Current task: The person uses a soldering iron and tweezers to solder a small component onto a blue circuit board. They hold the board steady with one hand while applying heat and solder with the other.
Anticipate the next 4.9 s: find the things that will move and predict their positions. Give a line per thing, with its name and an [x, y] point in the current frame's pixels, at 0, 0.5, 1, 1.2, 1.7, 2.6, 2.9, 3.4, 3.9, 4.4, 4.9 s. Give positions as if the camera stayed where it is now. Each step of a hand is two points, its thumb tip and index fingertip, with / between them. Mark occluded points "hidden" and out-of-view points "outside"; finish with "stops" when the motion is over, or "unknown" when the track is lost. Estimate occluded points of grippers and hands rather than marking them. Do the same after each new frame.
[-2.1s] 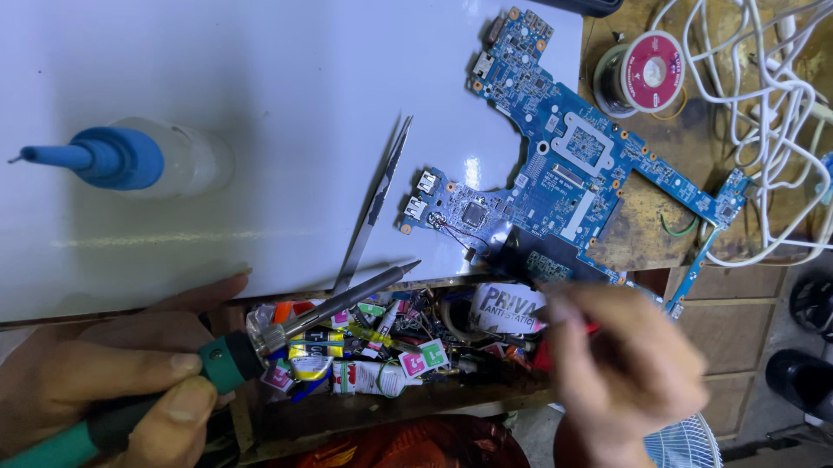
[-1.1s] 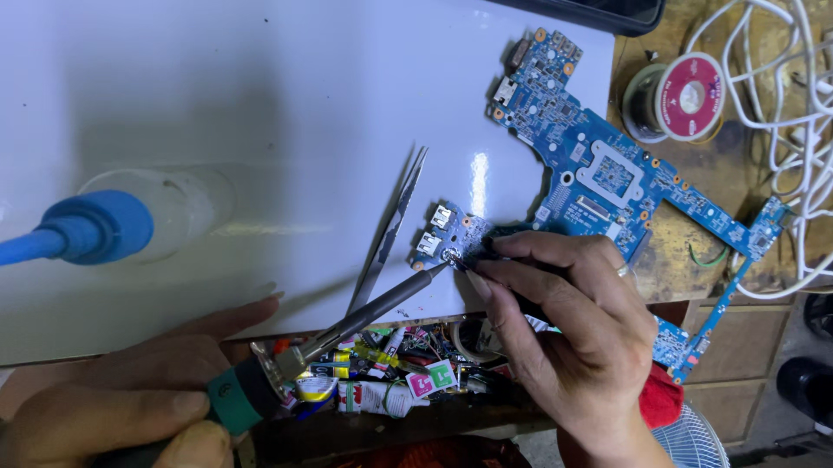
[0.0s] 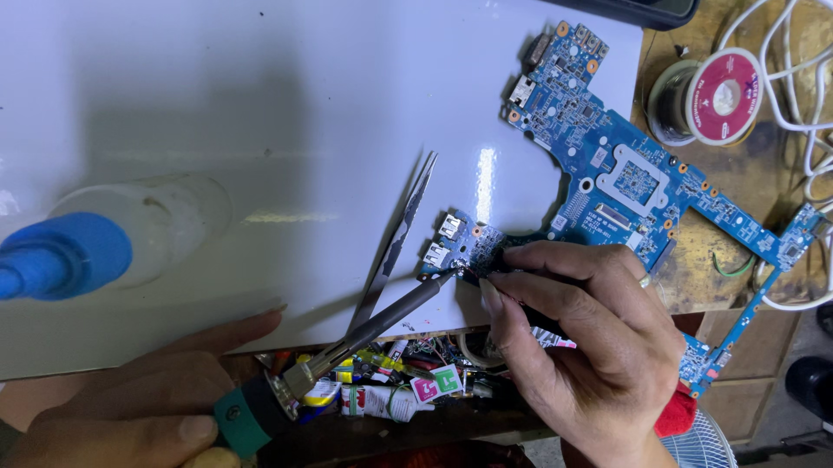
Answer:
soldering iron with green handle: [260, 408] [251, 409] [252, 409] [252, 409] [255, 408] [254, 407] [251, 409] [247, 410] [249, 407] [240, 408] [213, 373]
left hand: [190, 438]/[200, 406] [182, 418]/[224, 414] [174, 433]/[199, 414] [179, 439]/[195, 413] [192, 438]/[193, 406] [222, 425]/[197, 394] [195, 413]/[228, 400] [178, 414]/[230, 414] [183, 414]/[226, 410] [186, 426]/[189, 389] [176, 381]/[190, 390]
right hand: [495, 289]/[508, 273] [496, 302]/[505, 280] [494, 302]/[502, 279] [495, 301]/[500, 280] [496, 300]/[500, 278] [495, 294]/[500, 274] [497, 295]/[501, 274] [497, 297]/[500, 274] [491, 306]/[495, 281] [498, 338]/[538, 290] [623, 361]/[701, 313]

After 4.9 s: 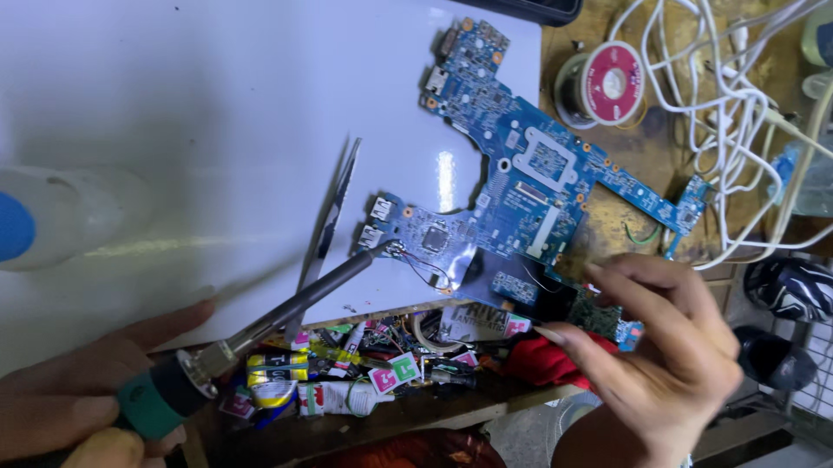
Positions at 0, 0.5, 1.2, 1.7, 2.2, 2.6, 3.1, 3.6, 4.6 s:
soldering iron with green handle: [167, 390] [176, 362] [175, 412] [190, 408] [202, 404] [199, 402] [193, 403] [171, 414] [175, 414]
small black component with thin wires: [428, 273] [428, 273] [428, 273] [428, 273] [428, 273] [428, 273] [428, 273] [428, 273] [398, 259]
short piece of solder wire: [547, 287] [501, 251] [405, 299] [396, 296] [395, 294] [395, 294] [394, 294] hidden hidden
left hand: [128, 402]/[143, 409] [114, 401]/[132, 395] [136, 422]/[108, 405] [180, 421]/[118, 396] [182, 413]/[134, 393] [174, 409]/[133, 391] [171, 410]/[125, 389] [124, 425]/[123, 413] [111, 425]/[136, 429]
right hand: [553, 324]/[608, 271] [516, 273]/[526, 250] [422, 307]/[427, 297] [416, 307]/[417, 292] [415, 308]/[415, 292] [414, 309]/[414, 294] [415, 308]/[415, 292] [492, 279]/[544, 226] [419, 268]/[422, 245]

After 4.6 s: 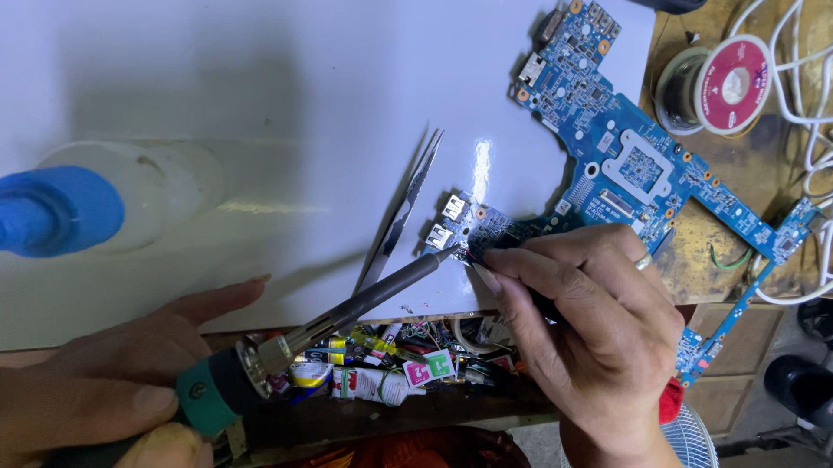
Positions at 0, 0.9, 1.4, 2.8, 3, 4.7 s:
soldering iron with green handle: [224, 385] [243, 388] [243, 387] [248, 386] [250, 384] [245, 389]
left hand: [163, 386]/[187, 396] [172, 416]/[189, 387] [179, 405]/[196, 391] [200, 418]/[197, 386] [222, 424]/[200, 379] [188, 419]/[193, 391]

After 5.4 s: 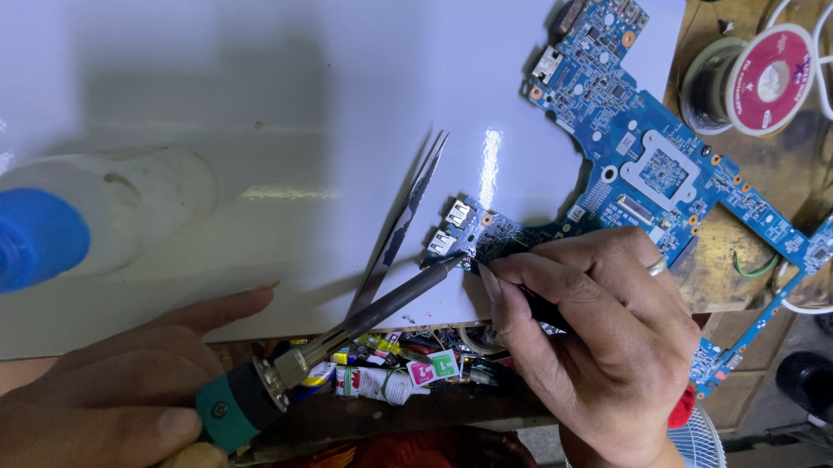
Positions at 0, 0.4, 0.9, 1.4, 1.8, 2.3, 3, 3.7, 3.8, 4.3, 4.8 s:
left hand: [180, 427]/[193, 402] [187, 427]/[197, 402] [203, 452]/[221, 414] [172, 438]/[203, 413] [188, 448]/[220, 414] [187, 451]/[211, 411] [185, 447]/[205, 412] [193, 443]/[212, 405] [193, 443]/[213, 408] [189, 453]/[194, 411] [192, 452]/[202, 408]

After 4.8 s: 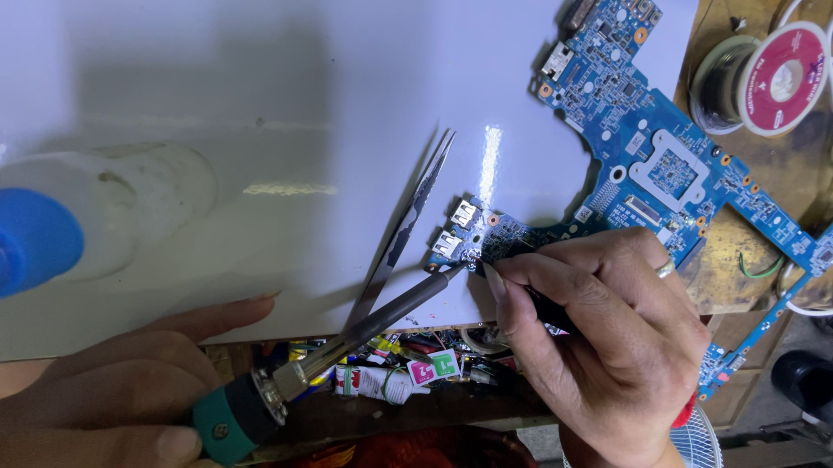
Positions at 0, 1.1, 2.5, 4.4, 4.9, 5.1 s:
left hand: [183, 458]/[193, 414] [186, 443]/[196, 408] [189, 461]/[198, 423] [213, 467]/[194, 412] [174, 451]/[176, 413] [168, 453]/[167, 412]

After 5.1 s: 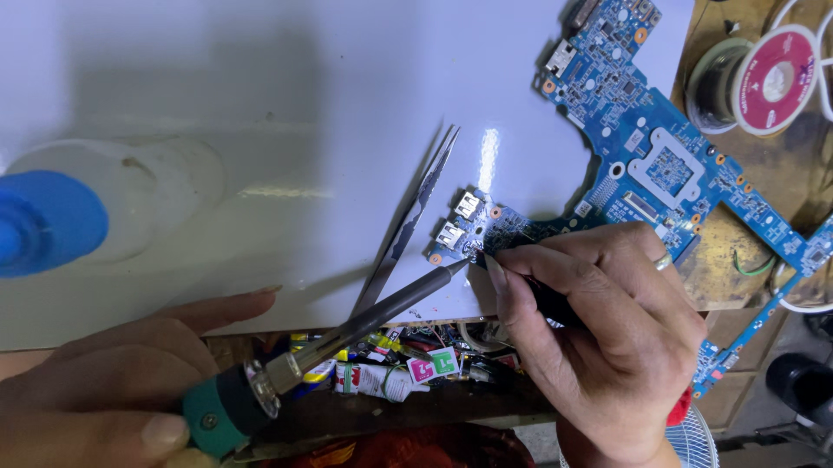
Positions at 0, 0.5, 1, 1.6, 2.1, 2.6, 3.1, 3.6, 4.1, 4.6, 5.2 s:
soldering iron with green handle: [234, 406] [175, 371] [194, 341] [209, 377] [232, 412] [254, 405] [260, 404] [260, 405] [250, 404] [243, 412] [264, 406]
small black component with thin wires: [487, 255] [505, 254] stops
short piece of solder wire: hidden [593, 303] [583, 276] [478, 313] [471, 304] [468, 306] [468, 306] [468, 306] [468, 306] [473, 300] [469, 298]
left hand: [173, 449]/[174, 408] [129, 364]/[155, 395] [135, 389]/[117, 352] [158, 360]/[174, 363] [226, 418]/[160, 389] [250, 419]/[187, 388] [254, 420]/[197, 395] [255, 423]/[202, 394] [239, 417]/[175, 390] [229, 427]/[163, 376] [253, 418]/[197, 397]
right hand: [506, 264]/[519, 245] [655, 349]/[763, 311] [584, 294]/[615, 279] [494, 326]/[510, 316] [489, 320]/[508, 306] [492, 317]/[506, 307] [491, 317]/[505, 307] [492, 319]/[505, 309] [490, 317]/[504, 306] [488, 312]/[508, 299] [489, 310]/[505, 295]

